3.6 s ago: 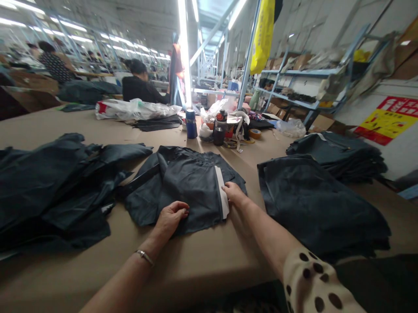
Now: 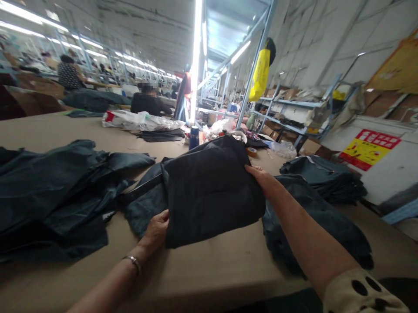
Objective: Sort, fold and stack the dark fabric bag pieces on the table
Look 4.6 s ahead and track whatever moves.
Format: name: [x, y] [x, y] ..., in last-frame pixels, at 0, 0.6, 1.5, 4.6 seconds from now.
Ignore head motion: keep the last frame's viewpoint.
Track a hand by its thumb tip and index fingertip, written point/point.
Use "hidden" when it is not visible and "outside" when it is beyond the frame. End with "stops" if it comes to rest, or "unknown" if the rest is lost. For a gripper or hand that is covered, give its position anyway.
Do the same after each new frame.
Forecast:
dark fabric bag piece with white strip: [214, 191] [303, 218] [303, 218] hidden
dark fabric bag piece with white strip: [227, 188] [227, 188] [209, 195] [307, 212]
right hand: [243, 168]/[237, 171] [274, 187]/[270, 184] [206, 224]/[209, 227] [304, 180]/[304, 174]

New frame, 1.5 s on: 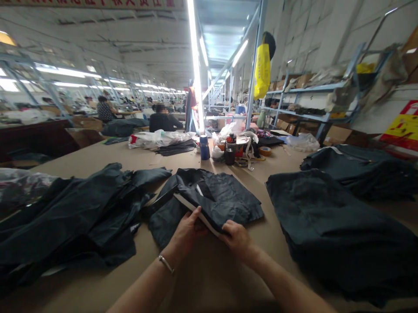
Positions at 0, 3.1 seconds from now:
dark fabric bag piece with white strip: [216, 204] [337, 215]
left hand: [201, 209]/[202, 210] [193, 230]/[194, 231]
right hand: [221, 233]/[224, 236] [325, 178]/[323, 171]

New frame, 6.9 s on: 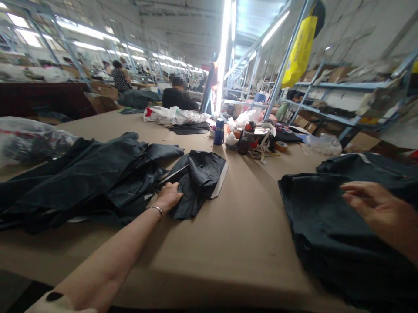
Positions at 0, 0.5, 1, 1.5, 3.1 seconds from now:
dark fabric bag piece with white strip: [201, 178] [201, 176] [208, 196] [220, 206] [237, 204]
left hand: [183, 195]/[179, 187] [186, 197]/[181, 190] [199, 227]/[198, 215] [248, 225]/[249, 214] [234, 209]/[230, 210]
right hand: [322, 201]/[319, 192] [203, 196]/[200, 180] [225, 228]/[217, 224] [253, 208]/[253, 202] [235, 206]/[235, 190]

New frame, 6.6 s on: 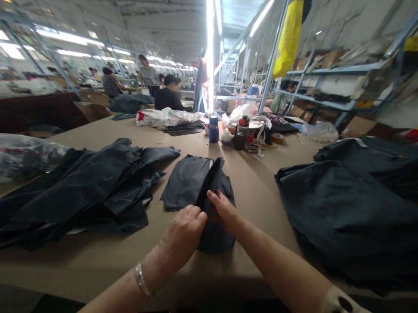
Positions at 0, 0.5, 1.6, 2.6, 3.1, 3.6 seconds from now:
dark fabric bag piece with white strip: [214, 207] [203, 225] [223, 256] [219, 260] [262, 217] [342, 210]
left hand: [199, 220]/[201, 226] [195, 212]/[195, 211] [236, 286]/[247, 280] [205, 197]/[203, 196] [207, 181]/[206, 180] [212, 191]/[207, 187]
right hand: [209, 192]/[207, 191] [201, 229]/[199, 227] [226, 216]/[218, 219] [244, 202]/[242, 203] [292, 178]/[279, 168] [353, 194]/[349, 173]

